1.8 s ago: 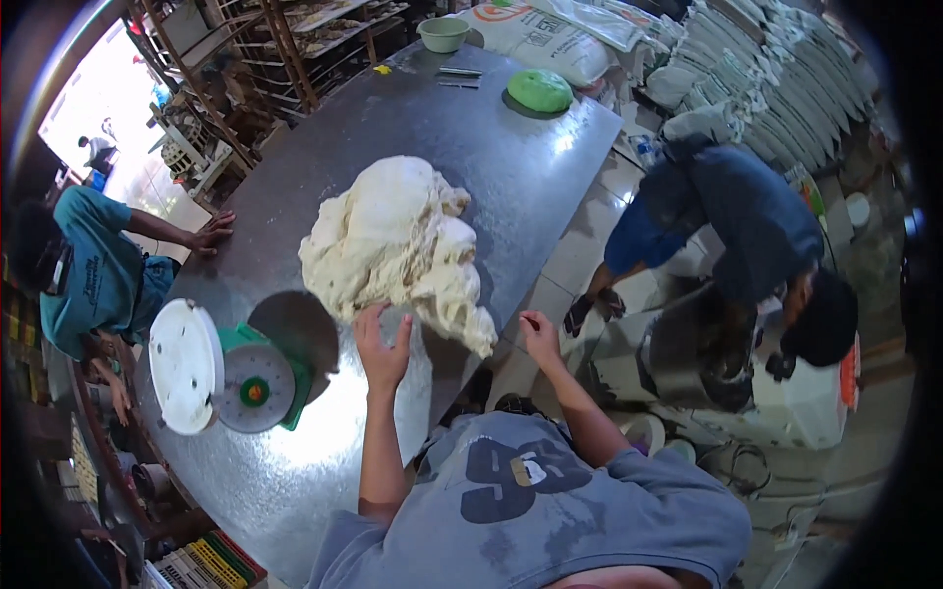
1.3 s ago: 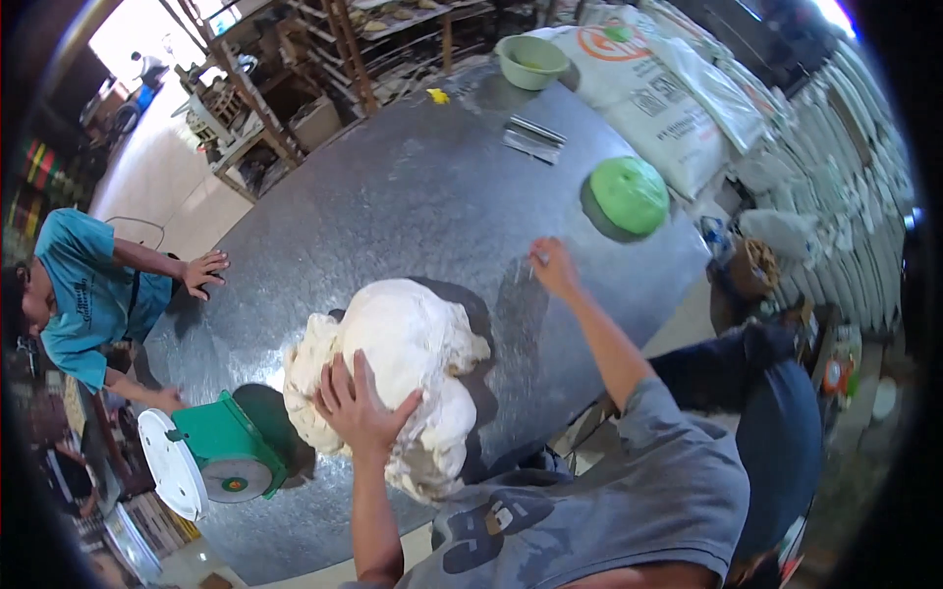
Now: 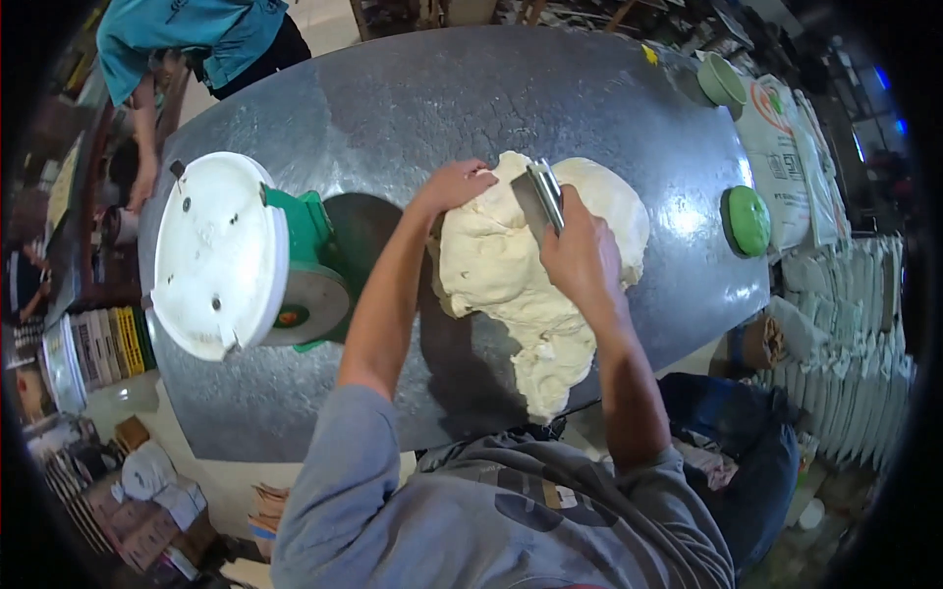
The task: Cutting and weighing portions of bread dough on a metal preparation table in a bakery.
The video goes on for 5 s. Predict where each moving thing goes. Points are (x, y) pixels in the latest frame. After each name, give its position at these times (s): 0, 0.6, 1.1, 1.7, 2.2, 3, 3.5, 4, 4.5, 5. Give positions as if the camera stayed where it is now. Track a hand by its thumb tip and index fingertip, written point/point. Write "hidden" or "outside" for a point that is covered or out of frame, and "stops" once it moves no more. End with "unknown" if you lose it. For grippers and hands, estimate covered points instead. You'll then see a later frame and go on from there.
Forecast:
metal dough scraper: (538, 199) (472, 185) (529, 274) (448, 252) (558, 358) (491, 325) (454, 271) (505, 365) (550, 448) (471, 443)
large mound of dough: (538, 265) (547, 256) (554, 249) (548, 247) (557, 253) stops
large portion of dough: hidden hidden (445, 322) (426, 365) (432, 365) (429, 366) (416, 419) (395, 473) (160, 358) (202, 224)
left hand: (496, 179)/(489, 169) (445, 346)/(440, 319) (408, 409)/(388, 380) (429, 422)/(419, 396) (251, 280)/(200, 230) (454, 382)/(435, 331) (394, 465)/(379, 449) (369, 506)/(359, 481) (89, 414)/(59, 360) (108, 254)/(121, 227)
right hand: (559, 228)/(561, 208) (491, 208)/(489, 182) (536, 297)/(552, 268) (472, 274)/(472, 254) (564, 356)/(575, 352) (498, 342)/(505, 317) (466, 291)/(476, 270) (557, 457)/(546, 444) (572, 426)/(567, 413) (477, 431)/(482, 422)

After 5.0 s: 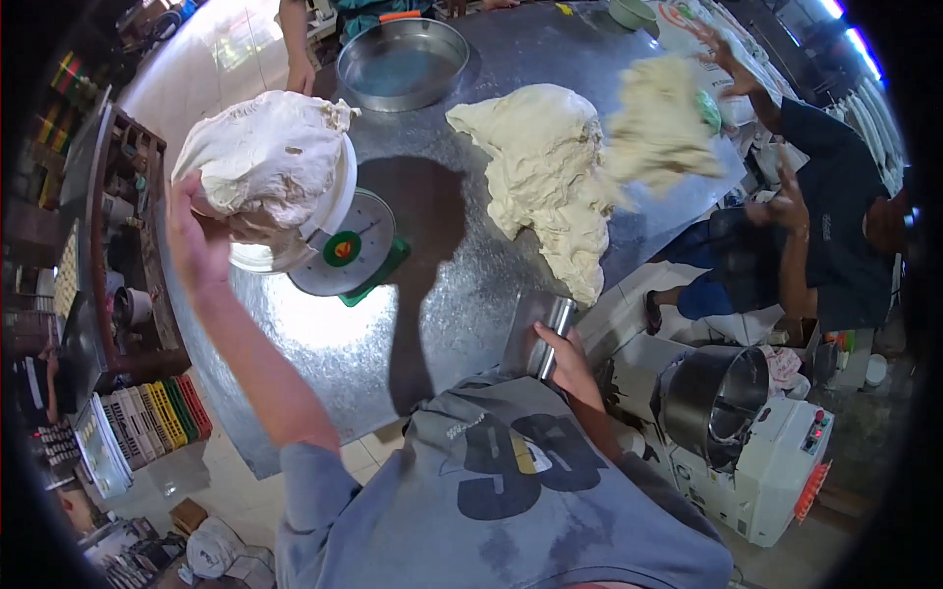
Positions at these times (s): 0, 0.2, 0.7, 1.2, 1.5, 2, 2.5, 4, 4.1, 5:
metal dough scraper: (536, 334) (551, 323) (631, 313) (637, 286) (571, 245) (522, 250) (563, 303) (548, 248) (546, 255) (545, 290)
large portion of dough: (268, 159) (260, 173) (278, 192) stops
small piece of dough: hidden hidden hidden hidden hidden (552, 364) (225, 145) hidden hidden hidden
left hand: (182, 184)/(192, 168) (199, 226)/(169, 221) (581, 295)/(544, 266) (583, 290)/(562, 266) (517, 321)/(499, 300) (547, 381)/(535, 353) (156, 164)/(145, 101) (556, 279)/(546, 268) (555, 283)/(546, 274) (382, 316)/(275, 316)
right hand: (538, 325)/(539, 318) (549, 314)/(549, 305) (638, 304)/(637, 299) (644, 274)/(635, 268) (585, 255)/(577, 238) (523, 246)/(527, 231) (557, 299)/(562, 291) (571, 249)/(567, 239) (564, 256)/(557, 249) (552, 293)/(561, 280)

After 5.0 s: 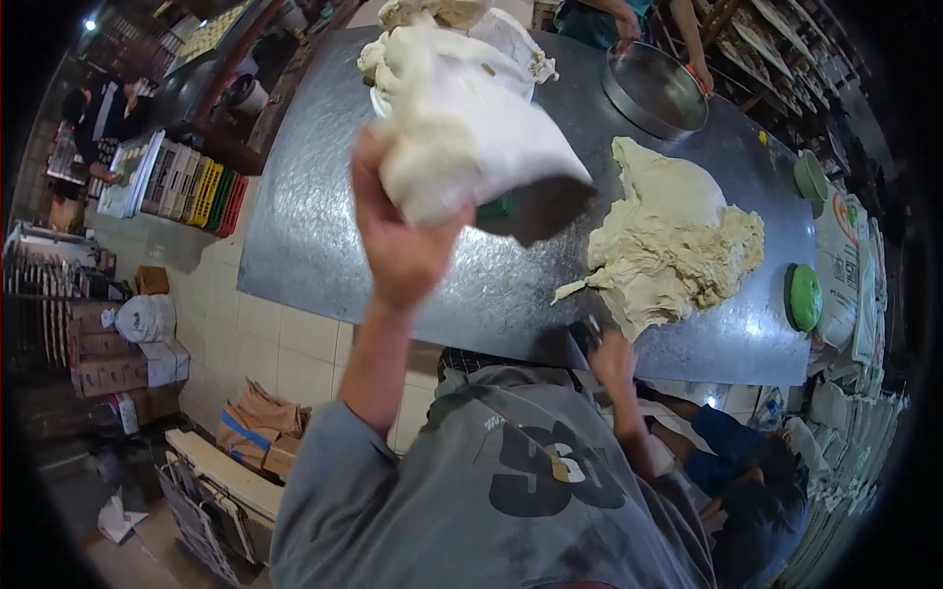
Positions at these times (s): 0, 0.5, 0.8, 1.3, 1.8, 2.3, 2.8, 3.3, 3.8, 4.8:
metal dough scraper: (585, 336) (612, 349) (598, 363) (604, 359) (625, 353) (599, 257) (591, 309) (592, 321) (581, 335) (634, 307)
flat piece of dough: (471, 140) (459, 2) (440, 6) hidden hidden hidden hidden hidden hidden hidden
small lump of dough: hidden hidden hidden hidden hidden (581, 278) (513, 198) outside hidden hidden
left hand: (478, 207)/(403, 136) outside (405, 17)/outside (582, 301)/(577, 264) (603, 272)/(605, 242) (580, 294)/(578, 280) (521, 221)/(503, 171) outside (380, 172)/(381, 181) (592, 281)/(594, 252)
right hand: (589, 342)/(604, 339) (612, 347)/(619, 354) (596, 358)/(605, 363) (604, 354)/(616, 343) (626, 353)/(635, 335) (610, 276)/(618, 261) (582, 321)/(593, 310) (591, 327)/(604, 323) (580, 333)/(593, 332) (631, 319)/(644, 312)

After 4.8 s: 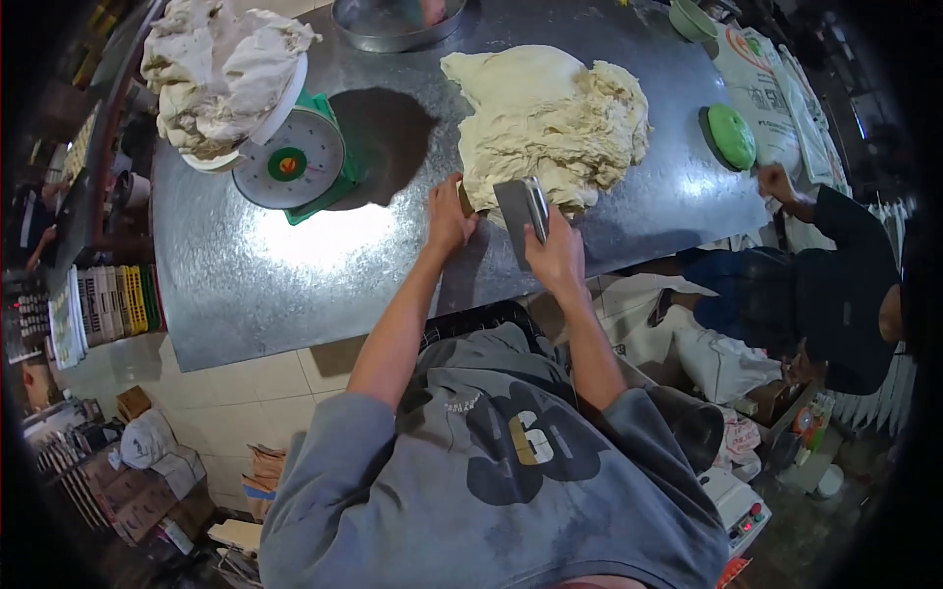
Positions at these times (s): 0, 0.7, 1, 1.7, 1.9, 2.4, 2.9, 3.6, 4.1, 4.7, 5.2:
metal dough scraper: (522, 215) (466, 180) (476, 268) (494, 259) (481, 264) (457, 243) (442, 248) stops
large portion of dough: (221, 81) (221, 81) (221, 81) (221, 81) (221, 81) (221, 81) (221, 81) (256, 62) (118, 94) (182, 272) (216, 230)
small scrap of dough: hidden (446, 231) (235, 182) hidden hidden hidden hidden hidden hidden hidden hidden
left hand: (478, 207)/(465, 178) (441, 249)/(437, 243) (246, 188)/(208, 169) (157, 23)/(154, 21) (163, 177)/(180, 176) (253, 317)/(272, 325) (194, 242)/(202, 249) (206, 19)/(222, 16) (136, 144)/(145, 114) (184, 253)/(165, 231) (208, 178)/(213, 186)
right hand: (527, 228)/(541, 216) (481, 200)/(488, 187) (483, 274)/(497, 261) (494, 264)/(508, 257) (486, 250)/(503, 250) (474, 228)/(495, 211) (407, 116)/(430, 108) (327, 15)/(325, 20) (103, 113)/(120, 52) (195, 251)/(200, 224) (218, 168)/(237, 170)

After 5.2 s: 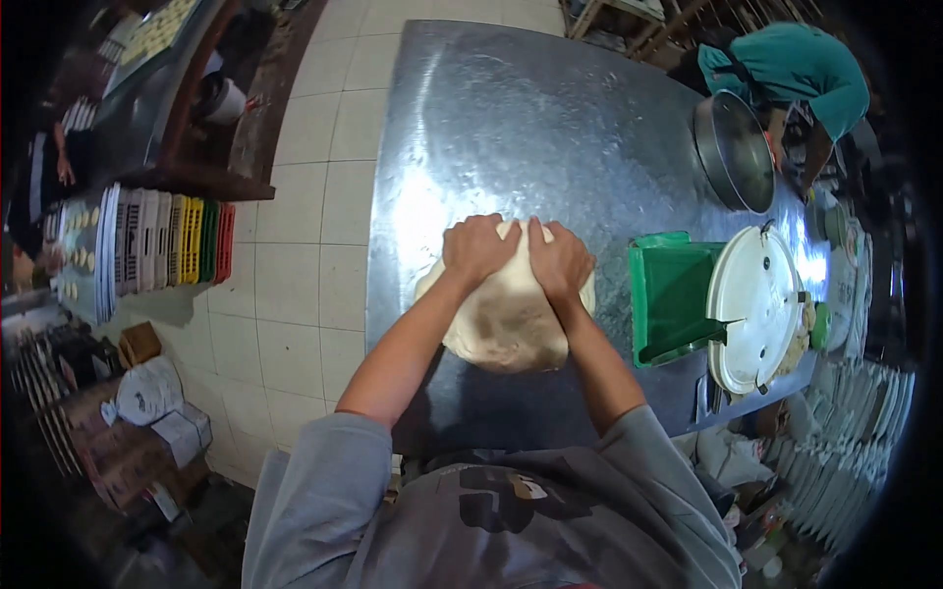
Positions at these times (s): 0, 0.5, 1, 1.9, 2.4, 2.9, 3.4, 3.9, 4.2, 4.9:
large portion of dough: (505, 302) (496, 361) (558, 381) (493, 309) (495, 284) (560, 242) (494, 354) (476, 327) (459, 320) (536, 347)
left hand: (518, 227)/(500, 229) (504, 316)/(483, 318) (601, 432)/(543, 406) (454, 278)/(442, 264) (557, 234)/(526, 216) (530, 463)/(486, 355) (462, 317)/(417, 313) (505, 313)/(479, 244) (509, 309)/(490, 266) (498, 457)/(479, 442)
right hand: (538, 222)/(548, 231) (525, 311)/(540, 305) (641, 431)/(623, 384) (558, 288)/(567, 264) (559, 279)/(552, 265) (581, 426)/(647, 355) (512, 323)/(539, 284) (526, 341)/(562, 298) (514, 296)/(509, 275) (514, 481)/(540, 454)

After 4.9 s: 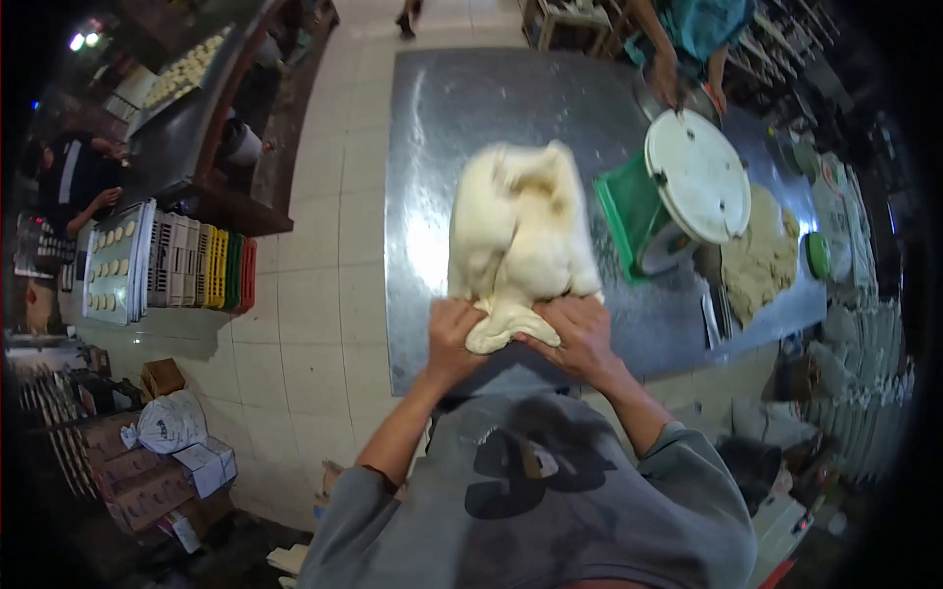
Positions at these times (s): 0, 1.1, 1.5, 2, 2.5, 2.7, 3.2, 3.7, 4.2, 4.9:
metal dough scraper: (713, 315) (713, 315) (713, 315) (713, 315) (722, 313) (710, 316) (794, 204) (754, 177) (765, 177) (746, 205)
large mound of dough: (762, 261) (762, 261) (762, 261) (762, 261) (762, 261) (762, 261) (762, 261) (746, 249) (772, 253) (762, 249)
large portion of dough: (520, 243) (487, 235) (463, 108) (452, 95) stops
left hand: (505, 340)/(484, 322) (425, 219)/(437, 216) (360, 156)/(381, 152) (448, 306)/(455, 316) (616, 292)/(612, 299) (672, 314)/(668, 320) (760, 227)/(751, 208) (732, 212)/(724, 196) (748, 305)/(742, 294) (745, 302)/(736, 286)
right hand: (520, 345)/(539, 316) (545, 190)/(534, 183) (550, 68)/(551, 63) (584, 343)/(583, 338) (699, 319)/(720, 311) (688, 321)/(709, 308) (781, 219)/(785, 213) (745, 193)/(745, 187) (754, 187)/(756, 181) (734, 224)/(735, 216)

